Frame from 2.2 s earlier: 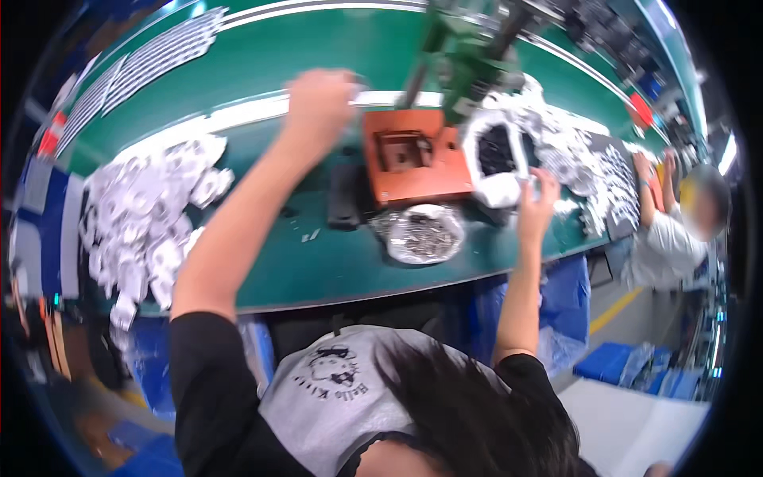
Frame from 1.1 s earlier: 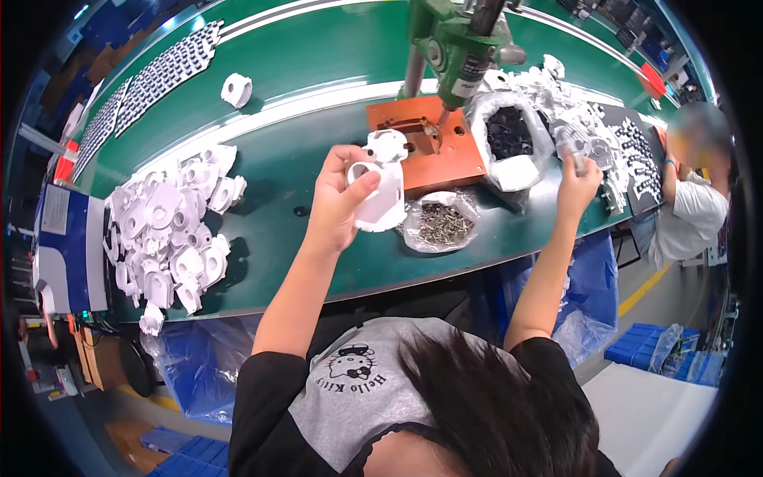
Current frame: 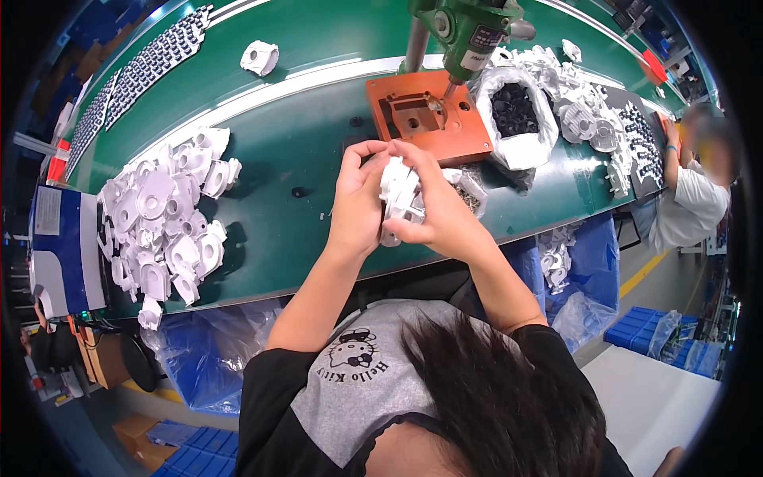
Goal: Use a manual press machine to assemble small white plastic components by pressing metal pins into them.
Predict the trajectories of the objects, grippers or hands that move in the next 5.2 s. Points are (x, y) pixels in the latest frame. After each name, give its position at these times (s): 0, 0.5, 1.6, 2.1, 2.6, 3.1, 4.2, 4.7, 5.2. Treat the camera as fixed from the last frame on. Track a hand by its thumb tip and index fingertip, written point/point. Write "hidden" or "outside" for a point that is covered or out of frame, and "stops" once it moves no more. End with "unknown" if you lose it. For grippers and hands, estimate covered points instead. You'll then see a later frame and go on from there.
white plastic housing with tube: (395, 194) (442, 164) (426, 108) (423, 110) (424, 110) (425, 108) (421, 104) (411, 99) (426, 92)
white plastic cover plate: (410, 205) (438, 168) hidden hidden hidden hidden hidden hidden hidden
small metal pin: hidden hidden hidden hidden (441, 205) (449, 102) (446, 105) (441, 104) hidden
left hand: (384, 157)/(384, 148) (429, 190)/(415, 171) (425, 141)/(422, 125) (428, 138)/(423, 124) (427, 136)/(421, 121) (428, 139)/(423, 124) (428, 140)/(424, 125) (422, 141)/(418, 125) (415, 136)/(411, 118)
right hand: (386, 225)/(398, 146) (451, 159)/(448, 115) (449, 104)/(449, 99) (444, 101)/(455, 92) (445, 211)/(449, 205) (456, 106)/(459, 100) (450, 105)/(454, 102) outside (642, 163)/(631, 164)

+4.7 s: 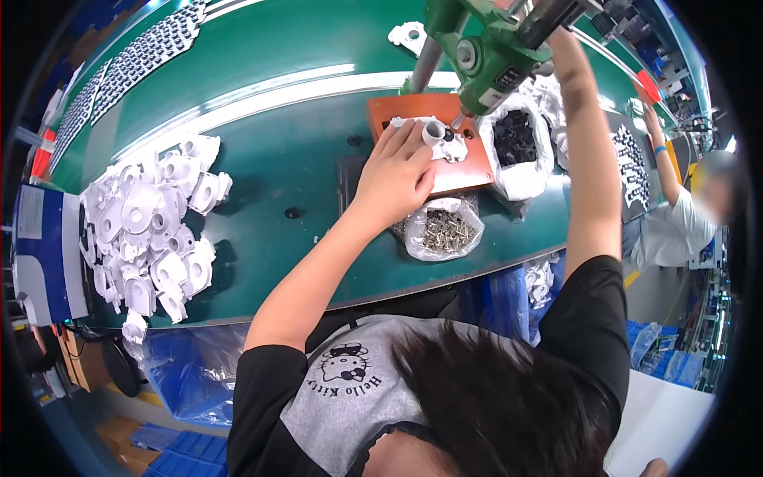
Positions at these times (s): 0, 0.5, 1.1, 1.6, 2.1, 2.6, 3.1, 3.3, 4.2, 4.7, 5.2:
white plastic housing with tube: (433, 136) (438, 131) (461, 143) (353, 63) (411, 29) stops
white plastic housing with tube: (211, 191) (211, 191) (211, 191) (217, 193) (222, 196) (273, 207) (383, 246) (373, 249) (389, 252) (430, 258) (484, 179)
white plastic cover plate: hidden hidden (577, 151) (577, 151) (572, 150) (502, 223) (415, 243) (413, 255) (411, 242) (429, 269) hidden
left hand: (427, 167)/(424, 149) (419, 161)/(417, 141) (409, 143)/(409, 112) (317, 65)/(302, 55) (235, 177)/(213, 155) (257, 209)/(260, 185) (378, 248)/(364, 199) (378, 245)/(356, 196) (363, 242)/(367, 225) (402, 283)/(411, 247) (419, 178)/(425, 171)
right hand: (528, 16)/(515, 14) (635, 197)/(624, 197) outside (564, 160)/(583, 151) (566, 156)/(587, 142) (522, 199)/(494, 175) (412, 236)/(396, 180) (405, 258)/(398, 184) (402, 249)/(396, 186) (431, 210)/(384, 219) (499, 160)/(500, 154)

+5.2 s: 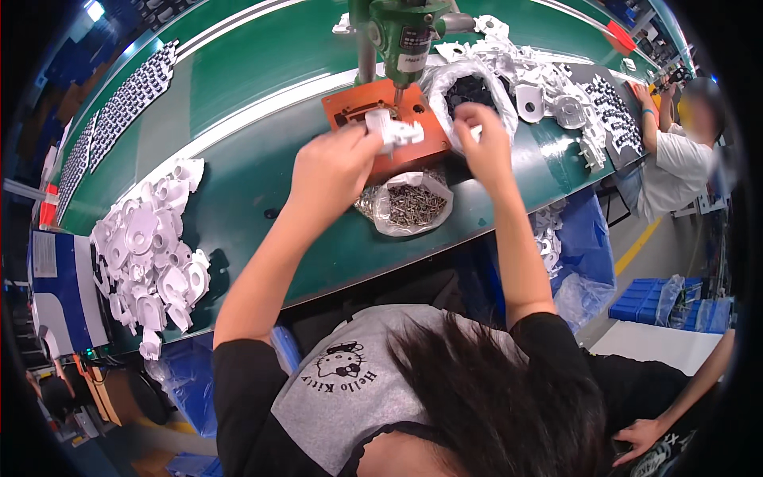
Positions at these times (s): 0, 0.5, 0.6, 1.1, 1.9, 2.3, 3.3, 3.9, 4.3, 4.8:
white plastic housing with tube: (387, 130) (382, 118) (381, 119) (383, 118) (384, 117) (388, 116) (388, 116) (387, 117) (374, 116) (363, 115)
small black plastic piece: hidden hidden (459, 106) (399, 110) stops
small metal pin: hidden hidden hidden hidden hidden (407, 208) (407, 106) (401, 107) hidden hidden
left hand: (365, 157)/(367, 148) (381, 140)/(374, 131) (381, 145)/(375, 132) (390, 156)/(378, 132) (391, 155)/(379, 129) (390, 153)/(380, 129) (391, 153)/(382, 131) (389, 153)/(379, 130) (395, 143)/(389, 107) (392, 139)/(386, 108)
right hand: (454, 126)/(454, 120) (463, 111)/(462, 105) (458, 106)/(456, 103) (402, 108)/(405, 102) (408, 215)/(409, 208) (412, 208)/(411, 204) (410, 99)/(413, 102) (399, 102)/(403, 98) (404, 117)/(400, 110) (394, 116)/(397, 117)

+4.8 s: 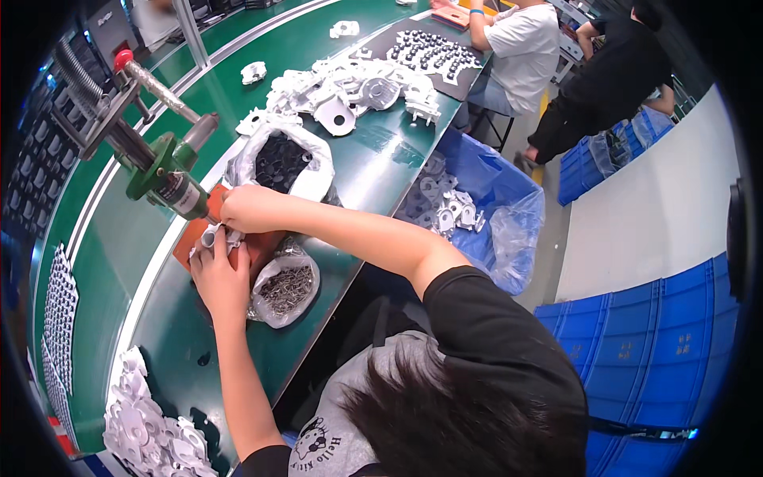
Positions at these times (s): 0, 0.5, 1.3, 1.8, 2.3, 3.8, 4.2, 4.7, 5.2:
white plastic housing with tube: (213, 238) (215, 243) (179, 269) (165, 272) (162, 278) (98, 277) stops
white plastic housing with tube: hidden hidden hidden hidden hidden (128, 376) (126, 376) (159, 347) (235, 347)
white plastic cover plate: (335, 117) (335, 117) (335, 117) (335, 117) (335, 117) (345, 113) (368, 129) (305, 218) (251, 333)
press lever with red knob: (161, 91) (161, 91) hidden hidden (236, 50) hidden hidden hidden hidden
left hand: (240, 247)/(219, 226) (239, 246)/(218, 225) (250, 241)/(230, 224) (251, 244)/(232, 230) (247, 241)/(212, 228) (145, 364)/(123, 357) (136, 374)/(125, 363) (148, 363)/(143, 354) (213, 329)/(225, 329)
right hand: (232, 225)/(236, 223) (234, 211)/(240, 207) (274, 112)/(274, 118) outside outside (342, 123)/(363, 99) (370, 142)/(368, 128) (330, 180)/(294, 192) (266, 354)/(215, 315)

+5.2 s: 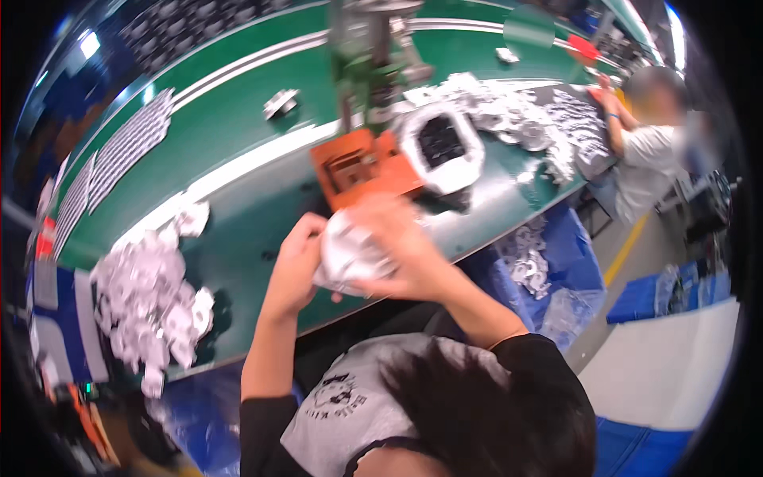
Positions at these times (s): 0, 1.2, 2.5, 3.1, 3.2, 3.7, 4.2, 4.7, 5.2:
white plastic housing with tube: (281, 104) (320, 84) (319, 86) (319, 86) (319, 86) (319, 86) (319, 86) hidden hidden
white plastic housing with tube: (346, 253) (470, 201) (399, 232) (360, 162) stops
white plastic cover plate: (366, 250) (470, 210) (400, 246) hidden hidden hidden hidden hidden hidden
left hand: (326, 228)/(334, 236) (304, 118)/(305, 117) (349, 269)/(375, 249) (348, 181)/(348, 173) (356, 179)/(356, 174) (361, 191)/(360, 178) stops
right hand: (360, 277)/(350, 215) (452, 216)/(476, 189) (410, 207)/(395, 213) (439, 156)/(440, 153) (439, 158)/(439, 154) (390, 150)/(388, 145) (382, 162)/(379, 155) (382, 160)/(380, 152) (378, 174)/(375, 163)

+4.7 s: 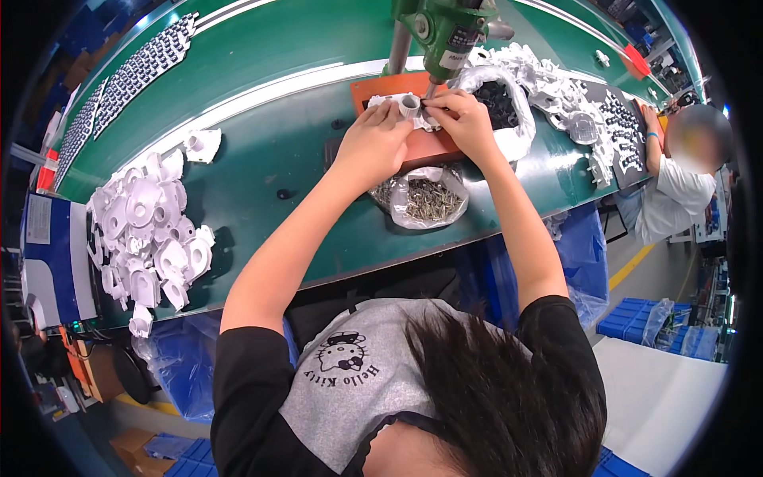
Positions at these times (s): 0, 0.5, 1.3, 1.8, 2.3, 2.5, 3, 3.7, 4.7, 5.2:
white plastic housing with tube: (408, 109) (405, 109) (409, 108) (410, 108) (410, 108) (410, 108) (409, 108) (409, 106) (395, 129) (411, 114)
small metal pin: hidden hidden (432, 199) (450, 175) (434, 99) (430, 101) (429, 101) hidden hidden hidden
left hand: (398, 138)/(406, 121) (397, 136)/(406, 119) (399, 131)/(404, 117) (399, 134)/(404, 118) (400, 136)/(405, 120) (400, 138)/(405, 120) (400, 137)/(406, 121) (403, 139)/(406, 123) (395, 155)/(391, 146) (411, 125)/(402, 93)
right hand: (430, 109)/(429, 100) (423, 124)/(420, 111) (438, 205)/(437, 198) (449, 180)/(454, 175) (441, 94)/(440, 82) (433, 100)/(434, 90) (425, 98)/(430, 95) (428, 121)/(426, 101) (648, 7)/(642, 6) unknown

